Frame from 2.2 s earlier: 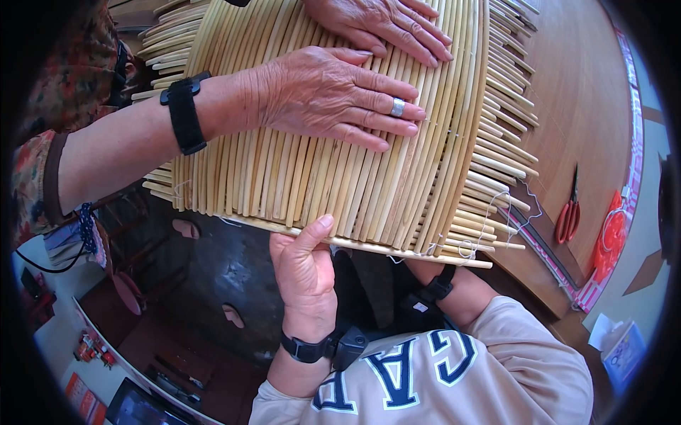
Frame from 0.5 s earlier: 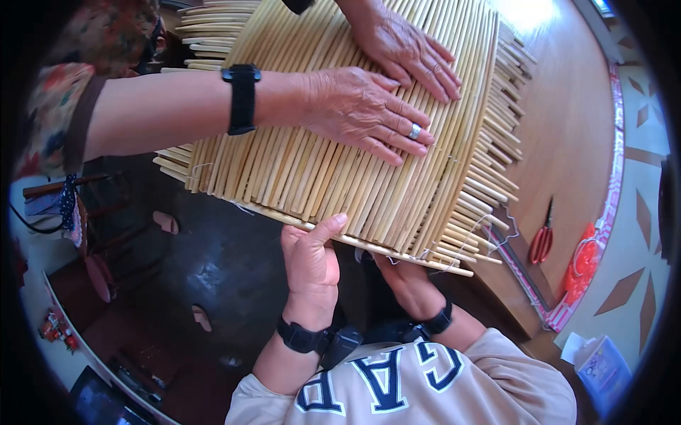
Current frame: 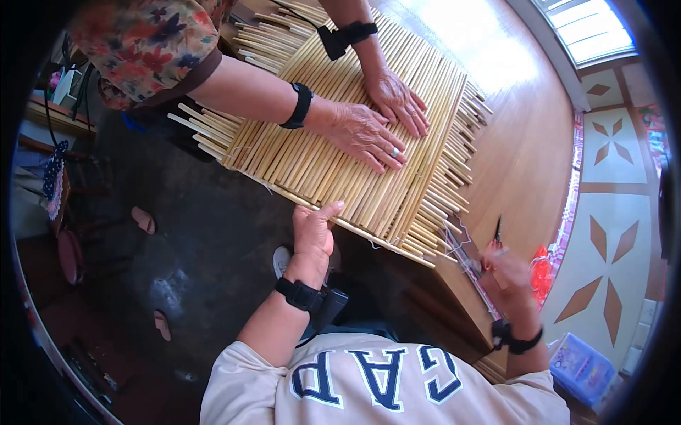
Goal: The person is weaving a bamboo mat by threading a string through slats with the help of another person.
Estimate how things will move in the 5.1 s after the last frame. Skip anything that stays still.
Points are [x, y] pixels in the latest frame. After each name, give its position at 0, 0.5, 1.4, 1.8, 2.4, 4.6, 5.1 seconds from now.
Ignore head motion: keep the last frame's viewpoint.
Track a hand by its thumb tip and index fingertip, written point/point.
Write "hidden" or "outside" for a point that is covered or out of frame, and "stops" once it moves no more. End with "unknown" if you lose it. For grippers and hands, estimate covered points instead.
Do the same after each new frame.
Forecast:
white string: [458, 236] [458, 236] [459, 238] [344, 181] [336, 180] hidden [552, 222]
metal sewing needle: hidden hidden hidden [348, 134] [345, 160] hidden hidden
right hand: [488, 272]/[486, 256] [346, 194]/[348, 181] [343, 198]/[344, 188] [353, 135]/[357, 132] [333, 166]/[336, 156] unknown

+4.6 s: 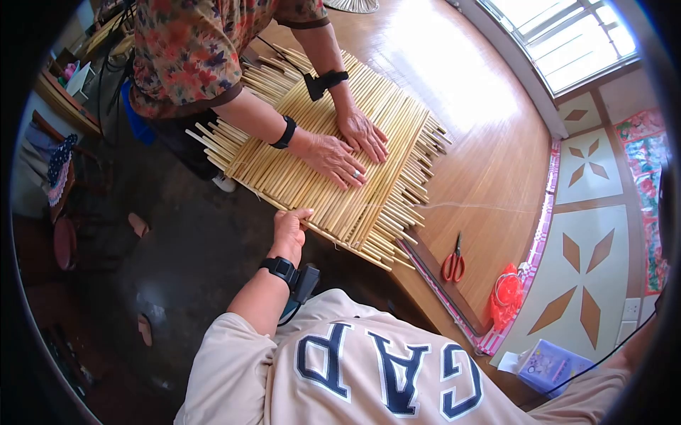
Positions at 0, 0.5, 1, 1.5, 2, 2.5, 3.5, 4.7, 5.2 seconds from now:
white string: hidden [528, 234] [486, 278] [403, 339] [213, 381] outside [237, 342] [370, 225] [361, 236]
metal sewing needle: hidden hidden hidden hidden hidden hidden [161, 282] [360, 208] [346, 208]

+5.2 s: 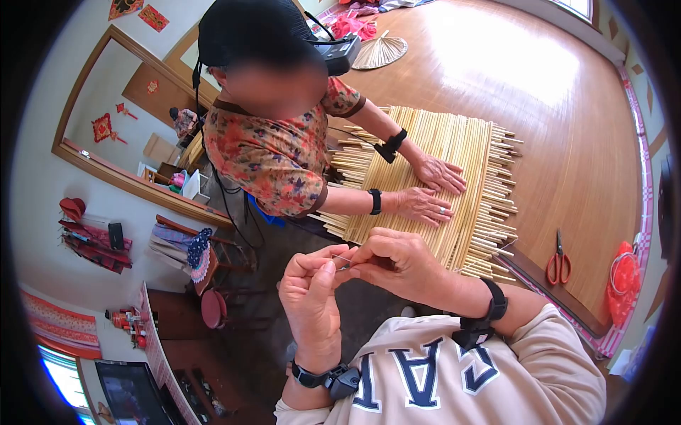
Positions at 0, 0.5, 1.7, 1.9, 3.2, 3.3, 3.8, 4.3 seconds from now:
right hand: [356, 268]/[361, 259] [361, 270]/[364, 262] [355, 276]/[363, 266] [356, 277]/[364, 267] [353, 277]/[362, 266] [353, 277]/[361, 267] stops

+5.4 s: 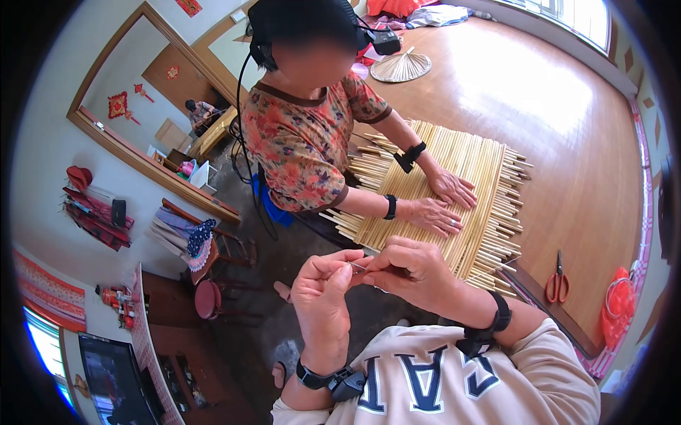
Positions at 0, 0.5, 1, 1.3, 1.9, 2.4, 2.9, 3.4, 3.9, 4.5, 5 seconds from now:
white string: [356, 273] [358, 272] [361, 267] hidden hidden hidden [393, 246] [434, 269] [439, 266] [436, 262] [434, 255]
metal sewing needle: [359, 267] [359, 265] [362, 262] [374, 253] [389, 246] [387, 249] [396, 240] [416, 237] [421, 224] hidden hidden
left hand: [344, 262]/[345, 263] [347, 264]/[347, 263] [349, 260]/[351, 257] [366, 251]/[365, 247] [379, 243]/[379, 239] [376, 246]/[378, 241] [381, 238]/[381, 232] [397, 233]/[399, 227] [410, 223]/[411, 212] [421, 230]/[421, 222] [421, 232]/[418, 230]
right hand: [370, 275]/[374, 265] [372, 276]/[375, 266] [373, 273]/[379, 262] [386, 264]/[390, 252] [400, 257]/[404, 244] [397, 258]/[398, 245] [408, 248]/[407, 240] [430, 243]/[435, 239] [432, 232]/[432, 225] [426, 237]/[434, 229] [429, 229]/[428, 218]

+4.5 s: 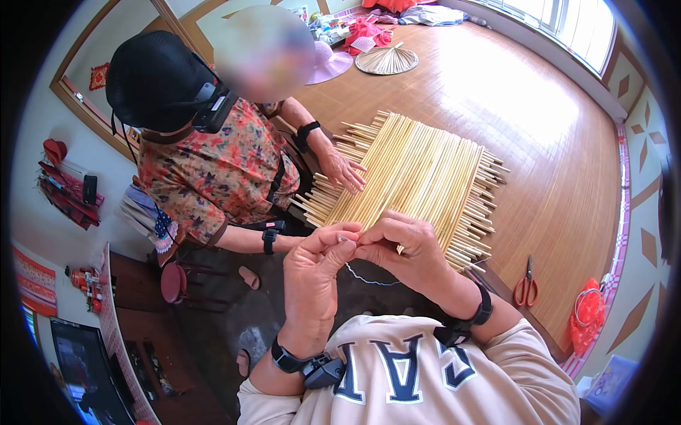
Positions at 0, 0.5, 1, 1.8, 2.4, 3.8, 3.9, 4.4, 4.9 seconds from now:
white string: [367, 280] [361, 274] [352, 277] [374, 287] [375, 295] [418, 269] [414, 278] [458, 298] [358, 304]
left hand: [351, 240]/[352, 231] [349, 244]/[346, 241] [353, 252]/[347, 250] [356, 257]/[356, 253] [345, 258]/[357, 254] [324, 264]/[326, 269] [341, 265]/[342, 270] [365, 253]/[365, 256] [329, 252]/[333, 271]
right hand: [357, 249]/[368, 240] [357, 242]/[354, 230] [353, 249]/[356, 242] [372, 233]/[368, 226] [360, 274]/[365, 265] unknown

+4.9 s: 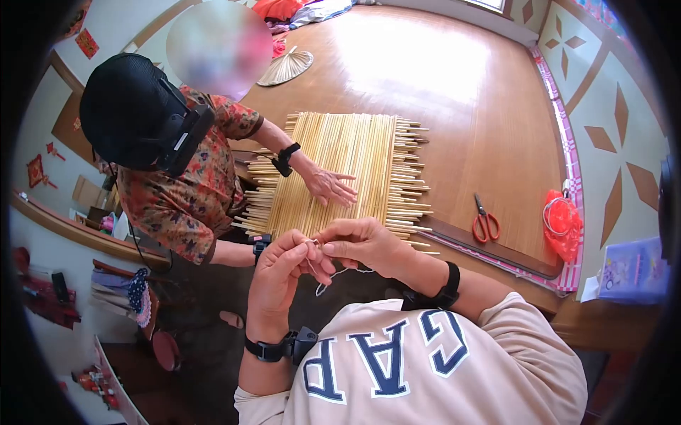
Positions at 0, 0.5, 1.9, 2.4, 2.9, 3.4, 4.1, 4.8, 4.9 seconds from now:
white string: [338, 273] [344, 263] [310, 293] [297, 317] [324, 316] [327, 324] [335, 315] [337, 310] [335, 305]
left hand: [302, 243]/[310, 256] [300, 249]/[309, 244] [305, 272]/[305, 275] [291, 304]/[290, 306] [314, 315]/[311, 311] [319, 317]/[322, 322] [319, 300]/[321, 303] [321, 304]/[320, 305] [313, 298]/[313, 299]
right hand: [327, 244]/[316, 235] [348, 239]/[351, 246] [315, 285]/[301, 233] [296, 302]/[300, 296] [295, 302]/[294, 301] [335, 331]/[340, 326] [335, 291]/[342, 286] [341, 279]/[340, 278] [337, 278]/[335, 276]

